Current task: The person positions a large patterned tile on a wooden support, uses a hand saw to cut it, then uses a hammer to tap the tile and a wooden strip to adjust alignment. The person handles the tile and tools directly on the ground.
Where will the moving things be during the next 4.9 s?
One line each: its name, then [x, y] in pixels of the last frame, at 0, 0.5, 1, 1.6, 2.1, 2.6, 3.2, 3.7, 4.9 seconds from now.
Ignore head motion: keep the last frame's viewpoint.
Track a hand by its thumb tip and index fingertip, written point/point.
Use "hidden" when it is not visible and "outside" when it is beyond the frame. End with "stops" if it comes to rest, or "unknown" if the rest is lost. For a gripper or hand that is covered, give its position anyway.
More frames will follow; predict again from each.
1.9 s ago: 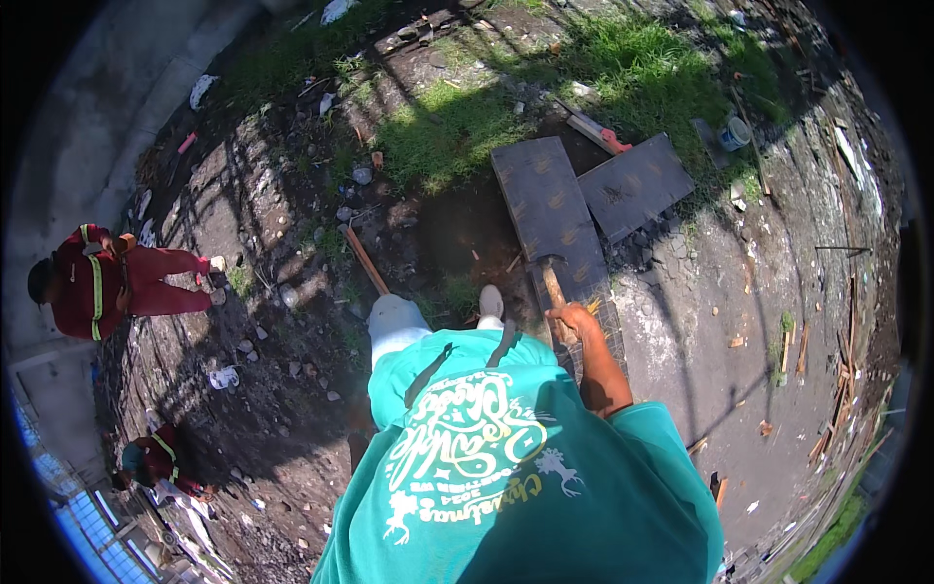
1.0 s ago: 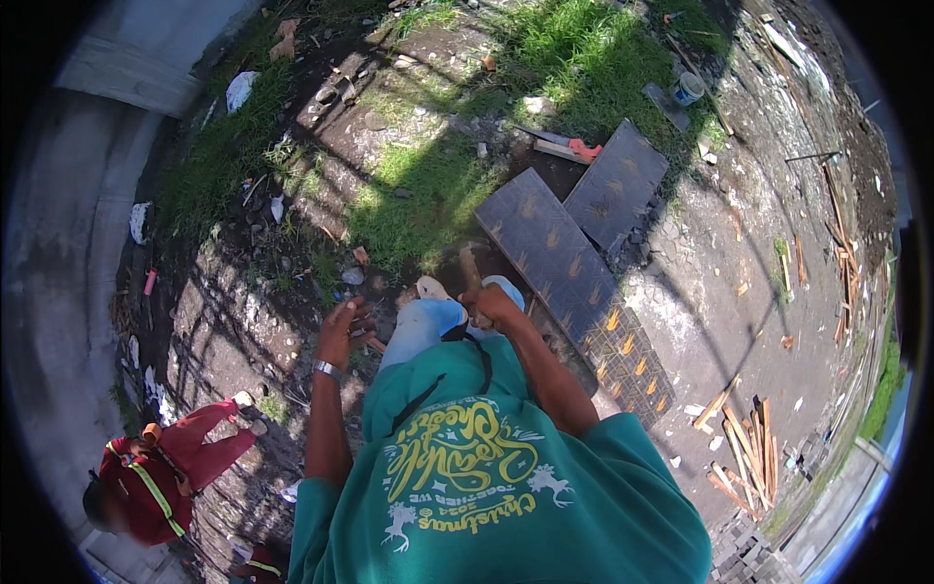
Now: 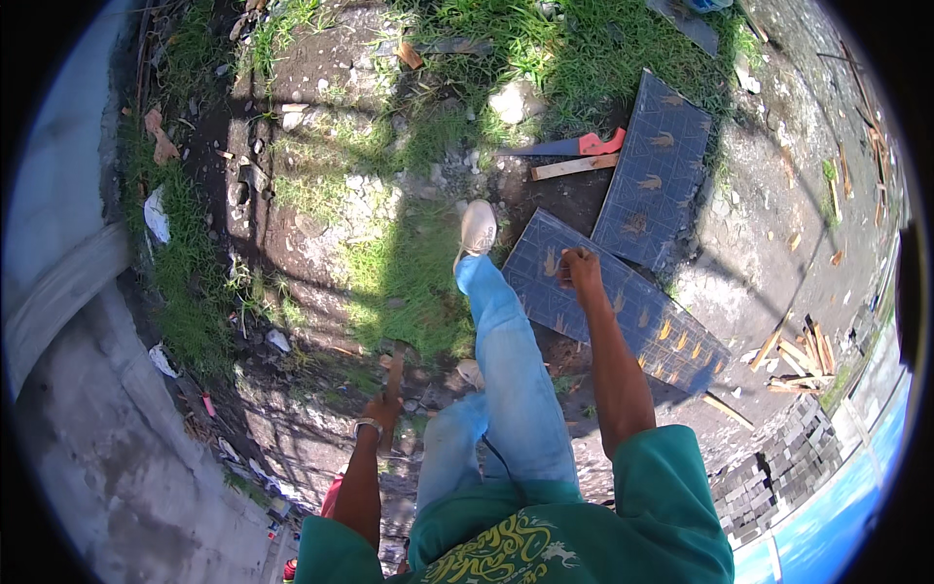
claw hammer with wooden handle: [393, 383] [393, 327] [411, 323] [411, 323] [411, 323] [411, 323] [411, 323] [411, 323] hidden
hand saw with orange handle: [569, 146] [569, 146] [563, 145] [493, 149] [525, 172] [554, 305] [340, 391] [360, 414] [465, 526]
short pale wooden plank: [574, 166] [574, 166] [574, 166] [574, 166] [574, 166] [574, 166] [566, 153] [496, 205] [598, 500]
left hand: [399, 403]/[389, 398] [398, 343]/[393, 347] [404, 343]/[399, 339] [486, 202]/[474, 188] [512, 159]/[502, 165] [558, 224]/[544, 209] [506, 148]/[509, 153] [449, 159]/[438, 170] [616, 521]/[609, 508]
right hand: [563, 251]/[561, 254] [516, 168]/[513, 171] [524, 149]/[517, 149] [469, 160]/[469, 167] [528, 228]/[556, 225] [527, 317]/[529, 325] [269, 394]/[265, 397] [309, 381]/[306, 378] [457, 516]/[452, 507]

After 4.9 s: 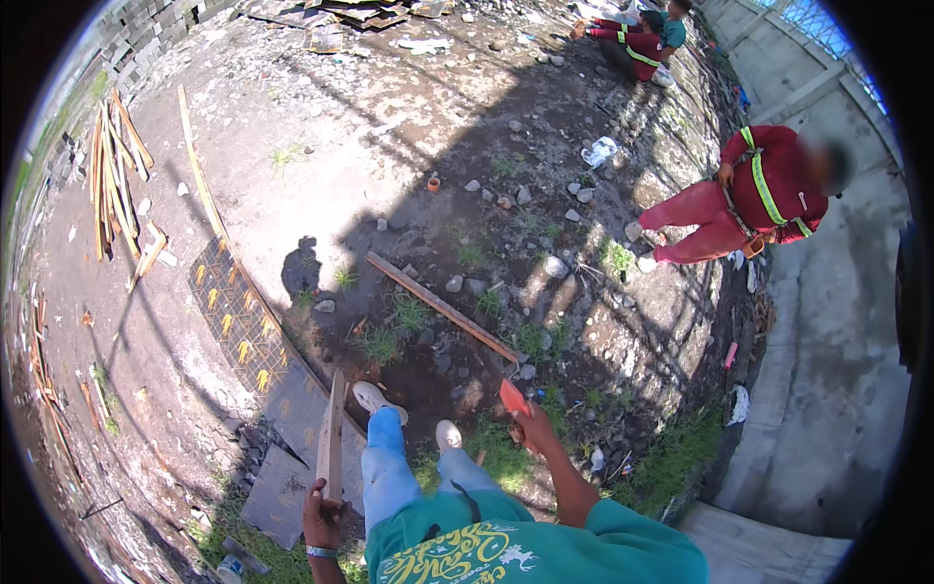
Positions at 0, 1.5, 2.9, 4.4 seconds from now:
hand saw with orange handle: [512, 397] [518, 405] [291, 211] [403, 255]
short pale wooden plank: [331, 435] [297, 461] [228, 206] [394, 271]
large patterned panel with wooden edge strip: [285, 387] [285, 387] [285, 387] [298, 405]
left hand: [314, 493]/[322, 482] [278, 462]/[287, 472] [229, 232]/[224, 232] [348, 431]/[353, 433]
right hand: [514, 411]/[517, 402] [514, 402]/[516, 416] [293, 203]/[303, 217] [401, 274]/[407, 250]

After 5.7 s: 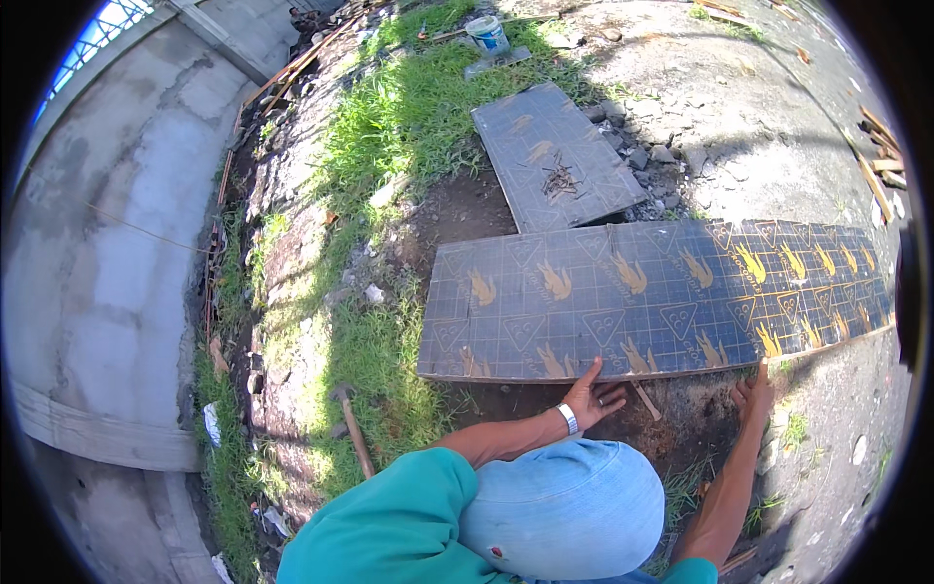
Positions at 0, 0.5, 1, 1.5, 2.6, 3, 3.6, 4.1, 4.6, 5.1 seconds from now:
long brown wooden stick: [737, 562] [737, 562] [737, 562] [737, 562] [737, 562] [737, 562] [737, 562] [737, 562] [737, 562] outside
large patterned panel with wooden edge strip: [649, 299] [646, 305] [576, 319] [553, 314] [528, 313] [548, 314] [777, 389] [730, 404] [688, 394] [688, 382]
left hand: [599, 358]/[609, 369] [605, 373]/[607, 381] [434, 385]/[445, 395] [387, 406]/[393, 423] [334, 357]/[353, 376] [398, 323]/[388, 339] [728, 376]/[736, 357] [728, 335]/[734, 312] [721, 361]/[724, 320] [722, 345]/[704, 315]
right hand: [767, 354]/[760, 373] [730, 352]/[723, 355] [589, 378]/[608, 383] [679, 407]/[684, 421] [612, 356]/[626, 366] [558, 374]/[555, 381] [663, 494]/[674, 469] [694, 481]/[707, 462] outside outside

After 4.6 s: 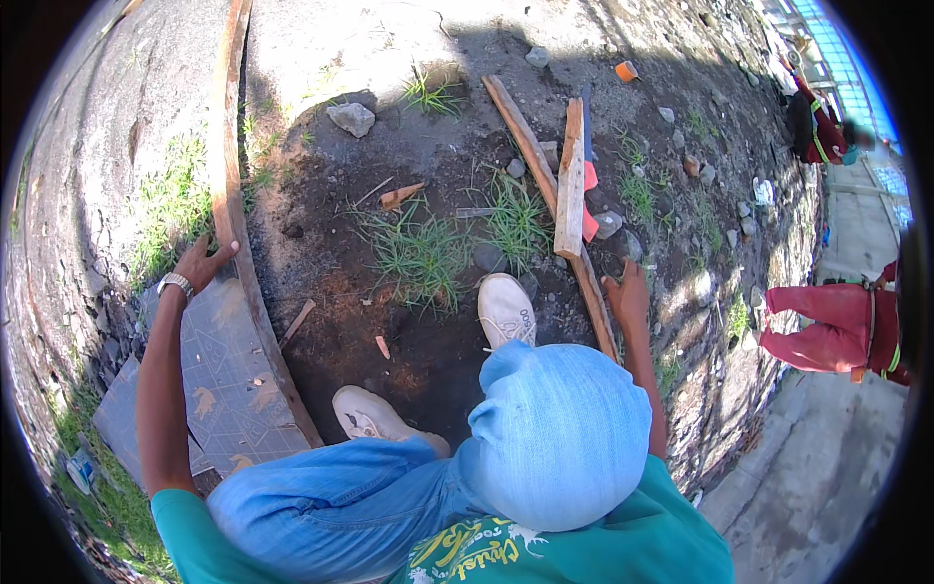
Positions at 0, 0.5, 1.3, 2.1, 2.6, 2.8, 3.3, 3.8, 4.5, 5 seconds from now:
short pale wooden plank: [571, 180] [571, 180] [571, 180] [571, 180] [571, 180] [571, 180] [571, 180] [585, 166] [387, 196] [295, 287]
long brown wooden stick: [559, 212] [543, 190] [520, 273] [419, 217] [426, 233] [413, 249] [363, 252] stops
large patterned panel with wooden edge strip: [226, 394] [221, 374] [223, 377] [227, 382] [229, 381] [229, 387] [229, 395] [236, 379] [238, 392] [234, 405]
left hand: [238, 243]/[208, 236] [227, 239]/[210, 264] [225, 244]/[208, 254] [250, 228]/[224, 259] [243, 232]/[224, 248] [241, 234]/[218, 246] [230, 219]/[212, 226] [244, 224]/[223, 236] [244, 222]/[223, 234] [226, 221]/[209, 227]
right hand: [604, 277]/[625, 259] [579, 312]/[598, 291] [581, 371]/[591, 350] [543, 288]/[551, 270] [526, 284]/[529, 255] [471, 277]/[475, 246] [349, 266]/[339, 244] [552, 196]/[578, 179] [400, 237]/[398, 219] [294, 288]/[288, 272]

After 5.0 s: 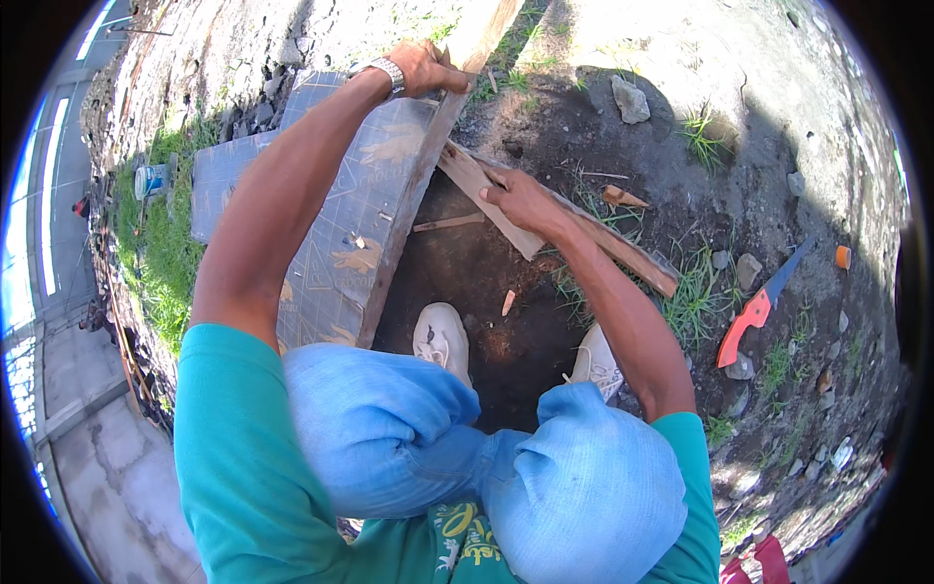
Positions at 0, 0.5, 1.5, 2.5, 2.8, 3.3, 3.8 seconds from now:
hand saw with orange handle: [763, 301] [763, 301] [763, 301] [763, 301] [763, 301] [764, 299] [783, 299]
large patterned panel with wooden edge strip: [343, 241] [358, 241] [373, 240] [366, 232] [362, 226] [333, 238] [333, 238]
left hand: [465, 91]/[443, 83] [482, 108]/[454, 98] [481, 113]/[456, 93] [477, 108]/[456, 93] [465, 76]/[438, 65] [405, 93]/[386, 66] [452, 147]/[409, 105]
right hand: [479, 194]/[481, 176] [482, 208]/[498, 168] [510, 235]/[519, 200] [498, 215]/[512, 177] [613, 213]/[639, 187] [723, 347]/[744, 347] [753, 340]/[755, 336]

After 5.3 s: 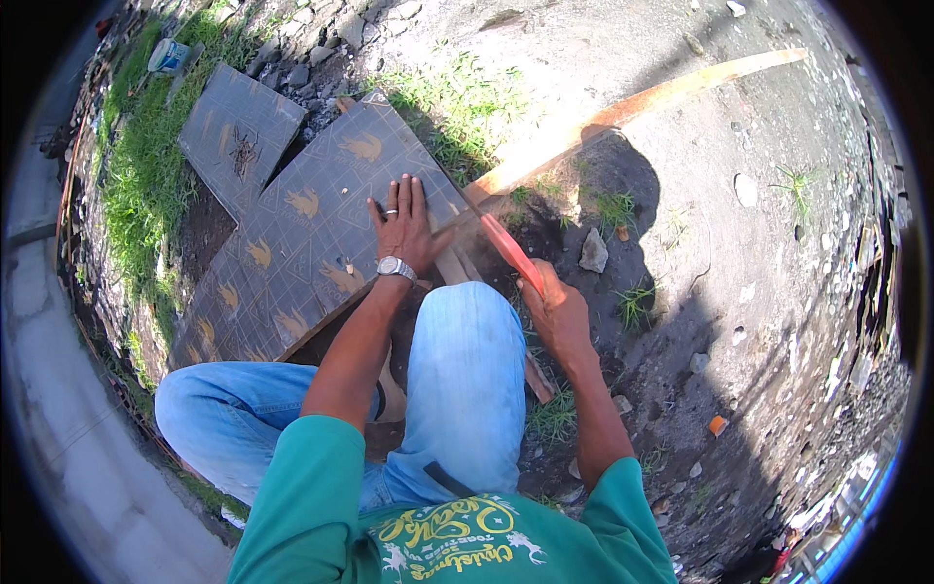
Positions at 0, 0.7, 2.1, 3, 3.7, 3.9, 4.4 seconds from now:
hand saw with orange handle: [489, 226] [536, 290] [461, 208] [529, 224] [515, 182] [517, 173] [493, 210]
right hand: [525, 287]/[531, 266] [569, 354]/[576, 330] [517, 280]/[516, 252] [562, 277]/[564, 267] [550, 253]/[556, 229] [533, 248]/[537, 227] [524, 287]/[529, 262]

